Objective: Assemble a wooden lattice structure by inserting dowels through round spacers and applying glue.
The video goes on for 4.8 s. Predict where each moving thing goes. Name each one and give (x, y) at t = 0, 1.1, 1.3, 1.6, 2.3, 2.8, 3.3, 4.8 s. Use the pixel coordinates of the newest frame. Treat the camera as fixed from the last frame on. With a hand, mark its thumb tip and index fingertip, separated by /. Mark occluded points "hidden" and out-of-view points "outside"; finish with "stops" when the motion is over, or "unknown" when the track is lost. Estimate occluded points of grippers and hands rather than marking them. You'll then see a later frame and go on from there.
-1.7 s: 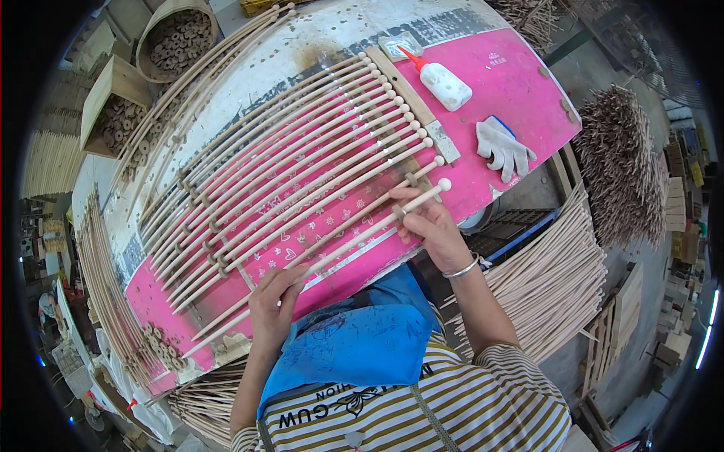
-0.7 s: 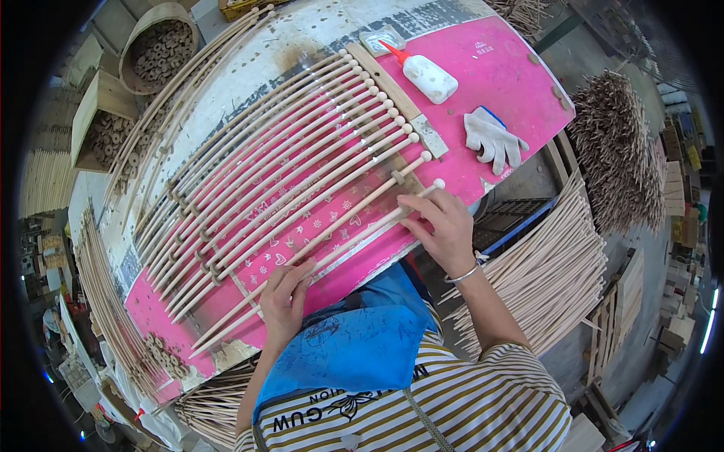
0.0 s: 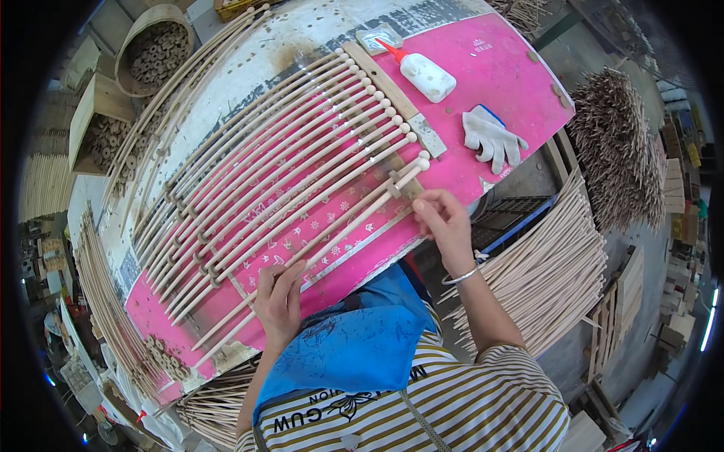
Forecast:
ball-tipped wooden dowel with spacer: (313, 251) (319, 263) (319, 265) (319, 264) (313, 243) (306, 228) (297, 241) (297, 241)
ball-tipped wooden dowel with spacer: (290, 220) (290, 220) (290, 220) (290, 220) (290, 220) (290, 220) (291, 220) (312, 250)
left hand: (298, 278)/(299, 263) (297, 279)/(300, 269) (298, 279)/(301, 269) (300, 278)/(303, 265) (296, 264)/(298, 248) (295, 247)/(299, 231) (276, 242)/(279, 220) (294, 280)/(280, 241)
right hand: (415, 204)/(415, 200) (406, 209)/(396, 200) (406, 209)/(400, 197) (408, 206)/(401, 203) (433, 189)/(439, 181) (428, 188)/(430, 180) (427, 189)/(427, 182) (312, 237)/(303, 244)

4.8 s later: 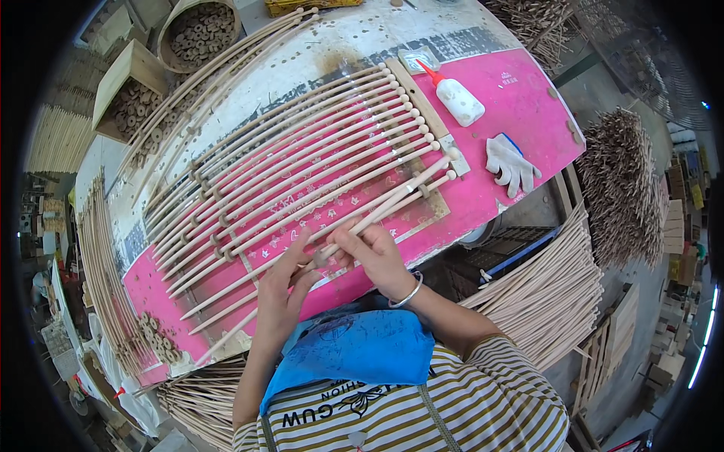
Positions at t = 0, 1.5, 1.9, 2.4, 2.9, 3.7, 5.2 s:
ball-tipped wooden dowel with spacer: (333, 247) (333, 268) (340, 263) (339, 259) (332, 264) stops
ball-tipped wooden dowel with spacer: (301, 212) (301, 212) (301, 212) (301, 212) (299, 214) (336, 227) (314, 259)
left hand: (315, 273)/(306, 233) (310, 284)/(315, 269) (330, 274)/(336, 258) (330, 270)/(340, 251) (275, 242)/(277, 221) (247, 297)/(237, 267) (284, 292)/(287, 270)
right hand: (339, 233)/(328, 240) (416, 222)/(411, 218) (430, 218)/(439, 216) (432, 212)/(442, 211) (437, 215)/(444, 212) (386, 180)/(373, 198) (380, 208)/(369, 194)

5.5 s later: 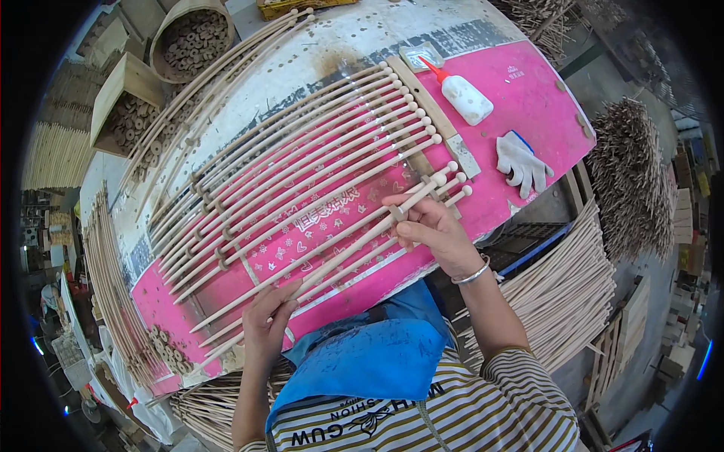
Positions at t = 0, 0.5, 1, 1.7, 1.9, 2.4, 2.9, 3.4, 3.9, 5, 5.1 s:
ball-tipped wooden dowel with spacer: (322, 269) (324, 269) (318, 247) (318, 225) stops
ball-tipped wooden dowel with spacer: (302, 209) (302, 209) (302, 209) (302, 209) (302, 209) (302, 209) (301, 209) (340, 231) (308, 255) (307, 268) (307, 267)
left hand: (294, 304)/(296, 282) (295, 302)/(297, 281) (298, 265)/(302, 249) (313, 232)/(319, 214) (309, 236)/(317, 215) (309, 235)/(317, 213) (288, 226)/(296, 206) (242, 292)/(232, 264) (287, 285)/(276, 246) (292, 288)/(292, 262) (293, 286)/(295, 263)
right hand: (397, 220)/(387, 204) (398, 222)/(394, 213) (423, 202)/(424, 203) (434, 199)/(430, 195) (426, 173)/(424, 154) (419, 171)/(414, 158) (408, 188)/(406, 180) (400, 183)/(380, 198) (334, 223)/(321, 237) (378, 210)/(368, 199) (379, 211)/(370, 198)

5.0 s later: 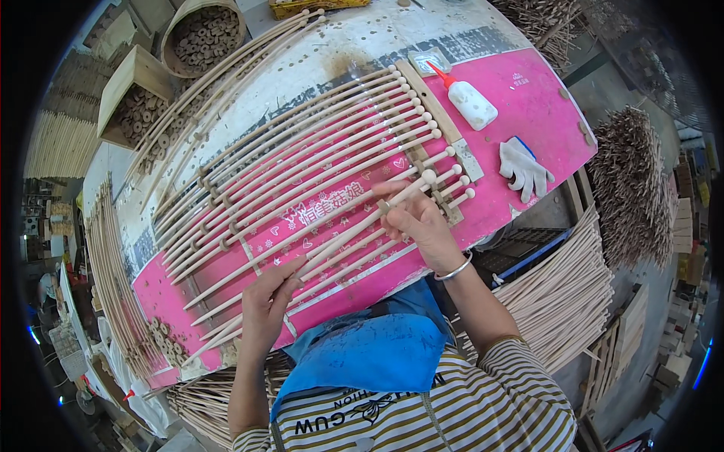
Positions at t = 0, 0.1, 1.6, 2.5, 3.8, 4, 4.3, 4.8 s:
ball-tipped wooden dowel with spacer: (311, 264) (312, 263) (316, 203) (319, 204) (308, 217) stops
ball-tipped wooden dowel with spacer: (301, 199) (301, 199) (301, 199) (301, 199) (341, 228) (341, 229) (355, 216) (324, 242)
left hand: (296, 283)/(298, 257) (297, 282)/(300, 258) (315, 207)/(324, 190) (328, 205)/(337, 187) (252, 302)/(249, 276) (255, 301)/(248, 267) (254, 287)/(250, 249) (309, 264)/(292, 213)
right hand: (384, 209)/(374, 198) (385, 210)/(376, 197) (452, 170)/(437, 185) (447, 177)/(434, 185) (400, 174)/(378, 189) (400, 177)/(378, 193) (423, 161)/(399, 176) (345, 210)/(327, 223)

